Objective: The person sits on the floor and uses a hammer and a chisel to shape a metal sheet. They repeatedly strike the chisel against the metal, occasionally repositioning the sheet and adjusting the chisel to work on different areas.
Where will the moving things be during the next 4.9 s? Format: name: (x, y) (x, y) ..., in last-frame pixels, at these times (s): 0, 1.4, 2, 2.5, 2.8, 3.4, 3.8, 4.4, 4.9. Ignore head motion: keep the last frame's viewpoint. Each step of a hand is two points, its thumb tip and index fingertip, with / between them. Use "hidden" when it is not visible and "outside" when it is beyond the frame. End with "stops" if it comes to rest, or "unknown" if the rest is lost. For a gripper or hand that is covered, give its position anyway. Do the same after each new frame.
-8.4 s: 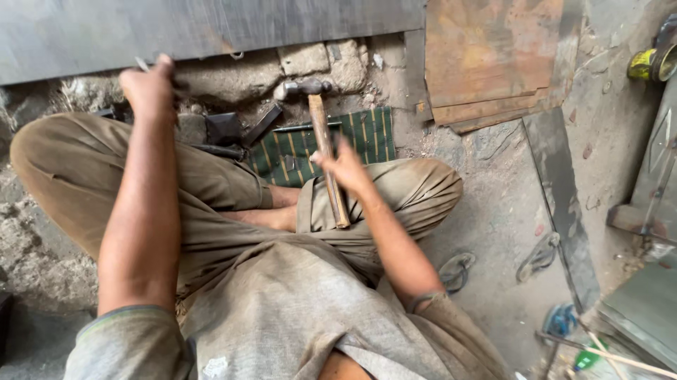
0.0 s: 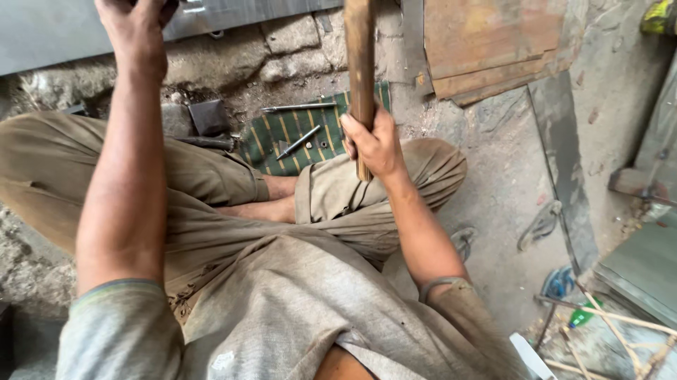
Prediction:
ball-peen hammer with wooden handle: (361, 63) (365, 53) (333, 61) (271, 33) (332, 55) (332, 57) (515, 44) (318, 47) (341, 37)
flat steel chisel: (164, 8) outside outside outside outside outside outside outside outside
right hand: (346, 117)/(349, 109) (314, 50)/(324, 33) (331, 118)/(336, 111) (295, 77)/(309, 67) (336, 113)/(334, 116) (336, 110)/(331, 119) (452, 88)/(419, 62) (323, 105)/(321, 106) (338, 102)/(328, 97)

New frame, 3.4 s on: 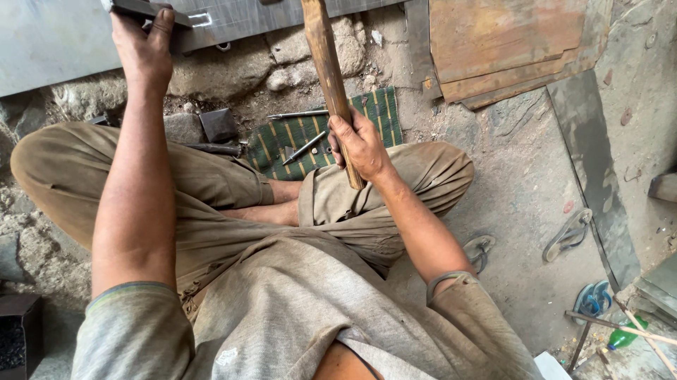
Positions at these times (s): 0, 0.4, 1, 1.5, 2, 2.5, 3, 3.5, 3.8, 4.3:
ball-peen hammer with wooden handle: (328, 69) (472, 42) (314, 60) (330, 48) (532, 52) (310, 66) (344, 14) (279, 78) (291, 148) (291, 148)
flat steel chisel: (146, 9) (167, 5) (151, 11) (158, 18) (154, 16) outside outside (126, 2) (129, 62) (50, 55)
large gray metal sheet: (206, 23) (206, 23) (206, 23) (206, 23) (206, 23) (206, 23) (206, 23) (206, 23) outside outside
left hand: (166, 18)/(143, 5) (183, 8)/outside (172, 22)/(146, 8) (177, 20)/(154, 7) (182, 31)/(178, 29) (162, 8)/outside (188, 5)/outside (153, 9)/outside (148, 42)/(153, 48) (68, 27)/(63, 31)
right hand: (336, 118)/(333, 128) (429, 90)/(399, 67) (322, 114)/(323, 115) (333, 110)/(325, 106) (394, 123)/(377, 98) (325, 124)/(326, 118) (345, 94)/(334, 92) (301, 122)/(311, 136) (308, 123)/(317, 134) outside

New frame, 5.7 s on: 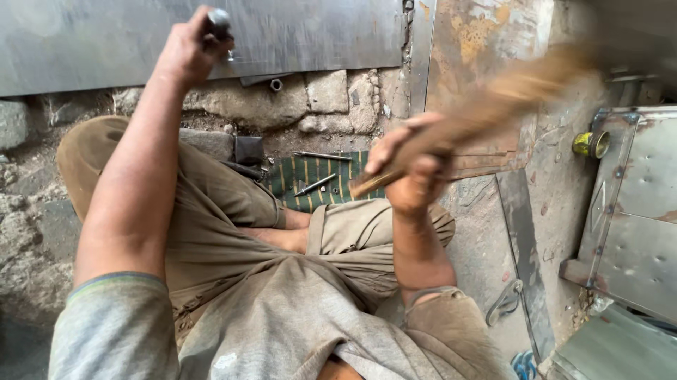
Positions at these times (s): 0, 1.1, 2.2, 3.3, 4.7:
ball-peen hammer with wooden handle: (508, 95) (347, 227) (347, 227) (303, 187) (326, 81)
flat steel chisel: (218, 26) hidden hidden (264, 97) (264, 97)
large gray metal sheet: (243, 37) outside outside (314, 23) (336, 65)
left hand: (231, 44)/(219, 23) (186, 89)/(185, 87) outside (271, 53)/(265, 53) (262, 80)/(253, 31)
right hand: (421, 169)/(412, 136) (337, 93)/(324, 94) (418, 102)/(427, 63) (309, 192)/(310, 172) (329, 109)/(339, 81)

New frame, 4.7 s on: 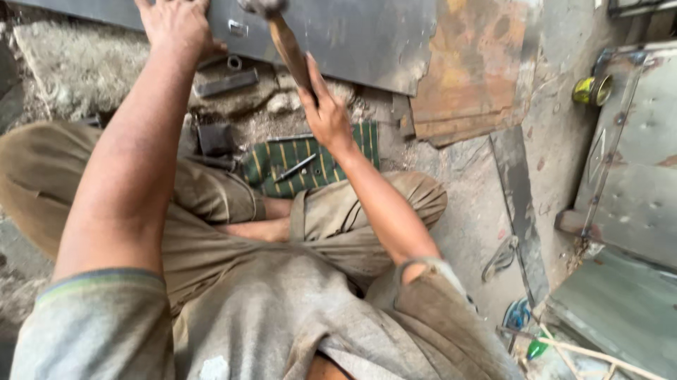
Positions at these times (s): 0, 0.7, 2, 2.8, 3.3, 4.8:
ball-peen hammer with wooden handle: (293, 58) (280, 52) (288, 62) (354, 200) (298, 184) (298, 184)
large gray metal sheet: (307, 32) (304, 24) outside outside outside outside
left hand: (224, 61)/(203, 0) (227, 45)/outside (214, 39)/outside outside outside outside
right hand: (300, 90)/(308, 57) (285, 85)/(298, 47) (292, 99)/(306, 67) (346, 207)/(348, 190) (319, 185)/(294, 176) outside

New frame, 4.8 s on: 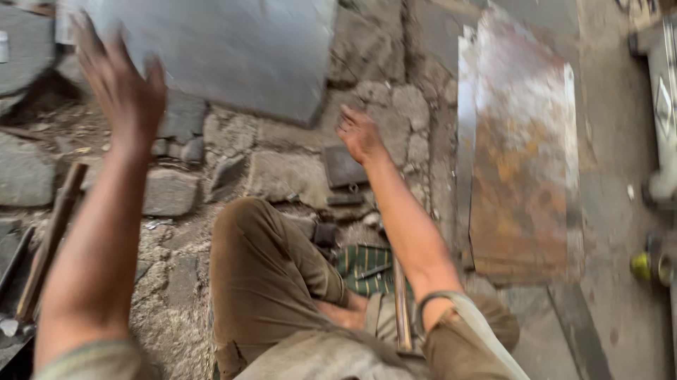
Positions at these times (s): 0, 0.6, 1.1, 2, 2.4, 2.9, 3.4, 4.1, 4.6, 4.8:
ball-peen hammer with wooden handle: (401, 296) (401, 296) (401, 296) (401, 296) (401, 296) (401, 296) (362, 257) (363, 143) (351, 130) (350, 132)
large gray metal sheet: (217, 51) hidden hidden hidden (334, 65) hidden hidden hidden hidden hidden
rusty metal sheet: (518, 153) (493, 206) (493, 203) (546, 253) (471, 206) (287, 94) (305, 102) (281, 103) stops
left hand: (161, 77)/(124, 41) (273, 248)/(264, 231) unknown
right hand: (350, 115)/(347, 112) (470, 214)/(468, 217) (472, 215)/(464, 217) (501, 354)/(476, 337) (468, 309)/(467, 301) (367, 151)/(366, 152) (364, 238)/(386, 238) (356, 170)/(367, 151) (346, 164)/(357, 142) (342, 167)/(353, 145)

